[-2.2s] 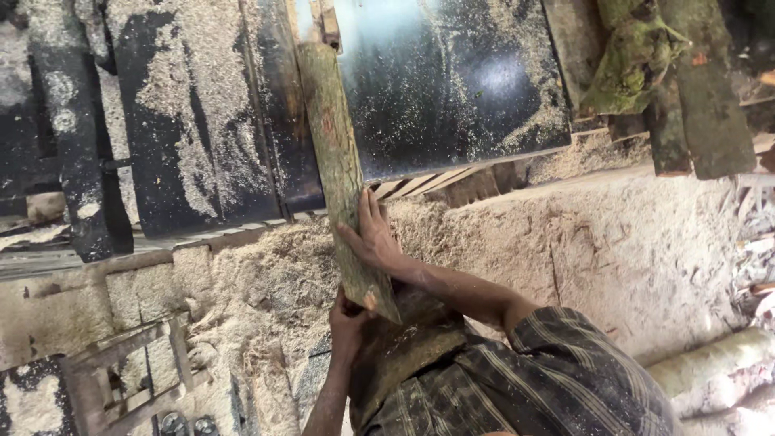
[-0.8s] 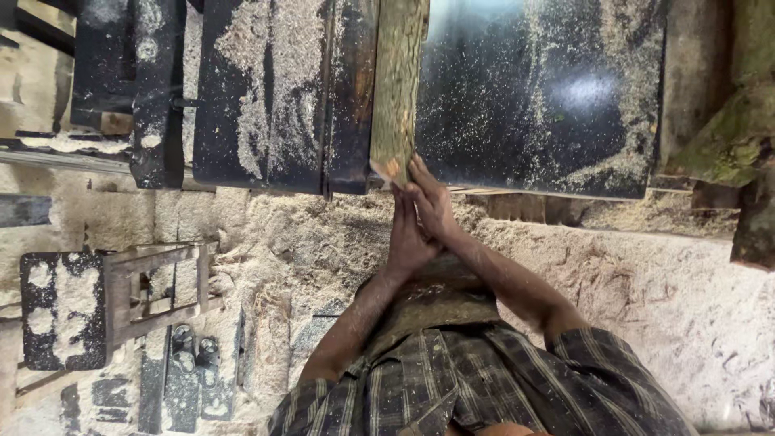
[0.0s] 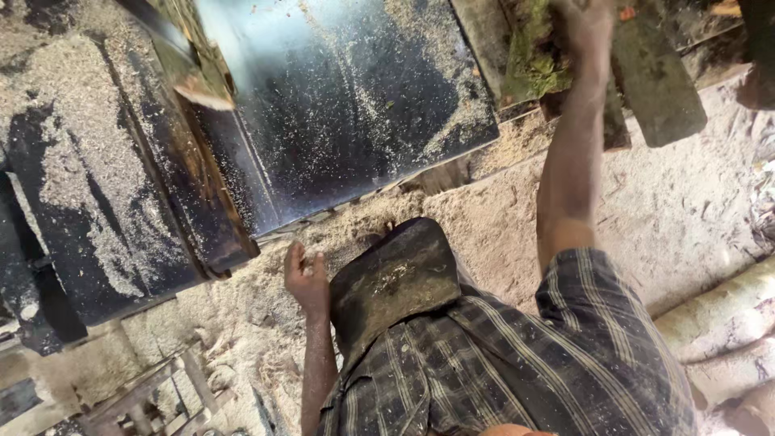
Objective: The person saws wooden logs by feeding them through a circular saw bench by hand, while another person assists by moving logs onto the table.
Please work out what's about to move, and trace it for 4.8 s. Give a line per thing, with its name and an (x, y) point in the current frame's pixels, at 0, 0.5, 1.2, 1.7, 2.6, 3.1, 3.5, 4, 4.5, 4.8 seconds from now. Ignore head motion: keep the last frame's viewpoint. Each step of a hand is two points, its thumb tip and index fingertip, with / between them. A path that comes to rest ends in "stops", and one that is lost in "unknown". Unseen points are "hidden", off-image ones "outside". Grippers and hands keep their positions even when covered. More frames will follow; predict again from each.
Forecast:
mossy log with a knobby flared end: (461, 46) (397, 58) (369, 183) (313, 239) (295, 213) (229, 164) (193, 131) (182, 118) (180, 90) (163, 54)
left hand: (318, 254)/(294, 242) (376, 104)/(331, 73) (388, 284)/(343, 251) (376, 348)/(333, 314) (352, 326)/(313, 295) (299, 243)/(265, 218) (269, 200)/(239, 182) (247, 159)/(216, 146) (261, 199)/(224, 191) (250, 193)/(214, 186)

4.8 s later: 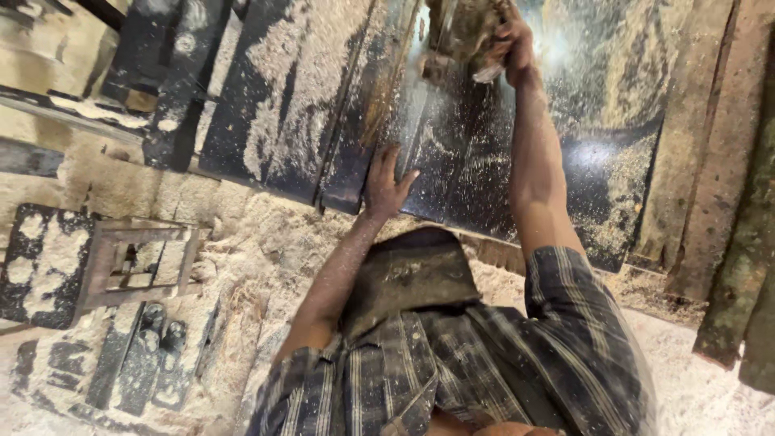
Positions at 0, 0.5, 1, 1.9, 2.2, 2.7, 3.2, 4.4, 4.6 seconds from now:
mossy log with a knobby flared end: (466, 36) (511, 95) (431, 240) (416, 210) (417, 197) (427, 165) (438, 110) (518, 47) (528, 148)
left hand: (417, 172)/(397, 144) (421, 184)/(401, 148) (381, 320)/(402, 306) (384, 318)/(376, 275) (387, 297)/(379, 245) (393, 228)/(394, 204) (400, 147)/(396, 127) (315, 152)/(291, 134) (352, 200)/(332, 172)
right hand: (495, 45)/(499, 4) (532, 153)/(533, 105) (421, 357)/(452, 298) (403, 327)/(429, 285) (409, 300)/(435, 264) (427, 255)/(445, 220) (449, 162)/(458, 142) (576, 37)/(602, 40) (504, 177)/(535, 145)

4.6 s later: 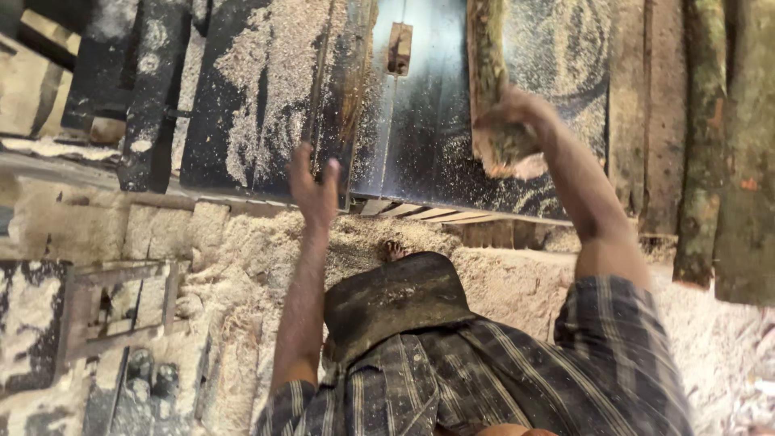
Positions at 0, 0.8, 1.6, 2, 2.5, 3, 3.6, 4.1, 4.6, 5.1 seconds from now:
mossy log with a knobby flared end: (494, 85) (373, 220) (360, 152) (369, 133) (375, 88) (411, 39) hidden hidden hidden hidden
thin log with mottled green bark: (702, 145) (702, 145) (702, 145) (702, 145) (702, 145) (640, 192) (415, 211) (399, 228) (404, 222) (400, 167)
left hand: (335, 163)/(309, 143) (351, 320)/(378, 315) (313, 225)/(323, 219) (353, 220)/(347, 204) (329, 101)/(294, 84) (399, 167)/(371, 146) (411, 311)/(413, 298) (404, 340)/(407, 326) (404, 360)/(406, 343) (398, 299)/(398, 268)
right hand: (478, 111)/(500, 77) (360, 299)/(388, 249) (368, 197)/(375, 176) (396, 211)/(390, 192) (536, 182)/(593, 165) (580, 239)/(604, 221) (410, 284)/(440, 248) (393, 313)/(413, 274) (388, 319)/(420, 273) (385, 261)/(411, 221)

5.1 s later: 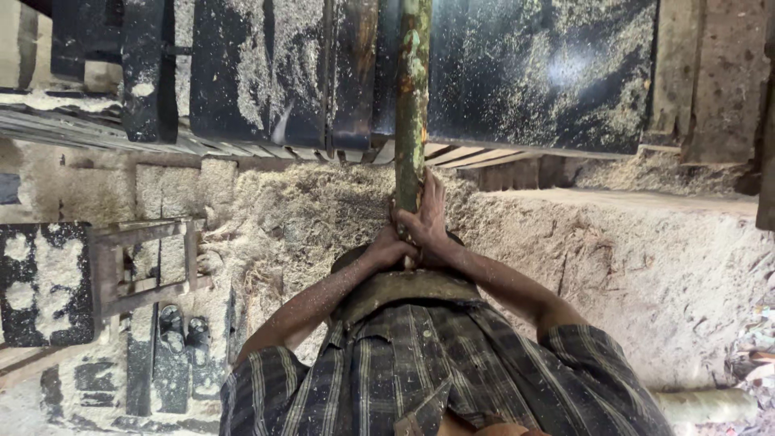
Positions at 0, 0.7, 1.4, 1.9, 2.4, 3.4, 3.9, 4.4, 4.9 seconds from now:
thin log with mottled green bark: (412, 109) (419, 29) outside outside outside hidden hidden hidden hidden
wide split log with an orange mark: hidden hidden hidden outside outside (667, 196) (551, 180) (482, 229) (461, 251)
left hand: (415, 254)/(414, 220) (413, 155)/(402, 143) (433, 177)/(430, 157) (504, 171)/(500, 140) (652, 205)/(657, 181) (538, 288)/(539, 257) (511, 247)/(474, 210) (481, 318)/(440, 262) (455, 358)/(453, 304)
right hand: (400, 214)/(428, 169) (397, 104)/(432, 59) (609, 229)/(589, 224) outside (707, 251)/(750, 254) (565, 297)/(576, 272) (505, 229)/(526, 187) (465, 284)/(487, 246) (453, 326)/(488, 278)

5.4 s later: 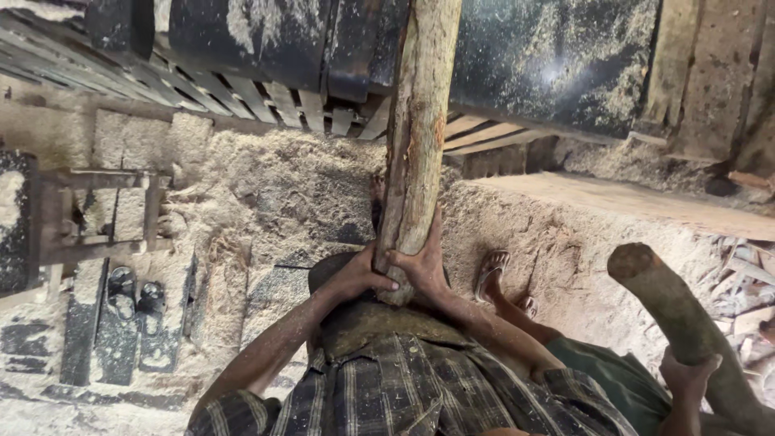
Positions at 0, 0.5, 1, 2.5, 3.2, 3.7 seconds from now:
wide split log with an orange mark: (419, 139) (421, 125) (423, 72) outside outside outside
left hand: (394, 288)/(393, 236) (401, 275)/(392, 234) (400, 216)/(393, 183) outside (302, 4)/outside (309, 9)/outside
right hand: (384, 257)/(440, 205) (386, 245)/(443, 189) (394, 185)/(447, 127) outside outside outside

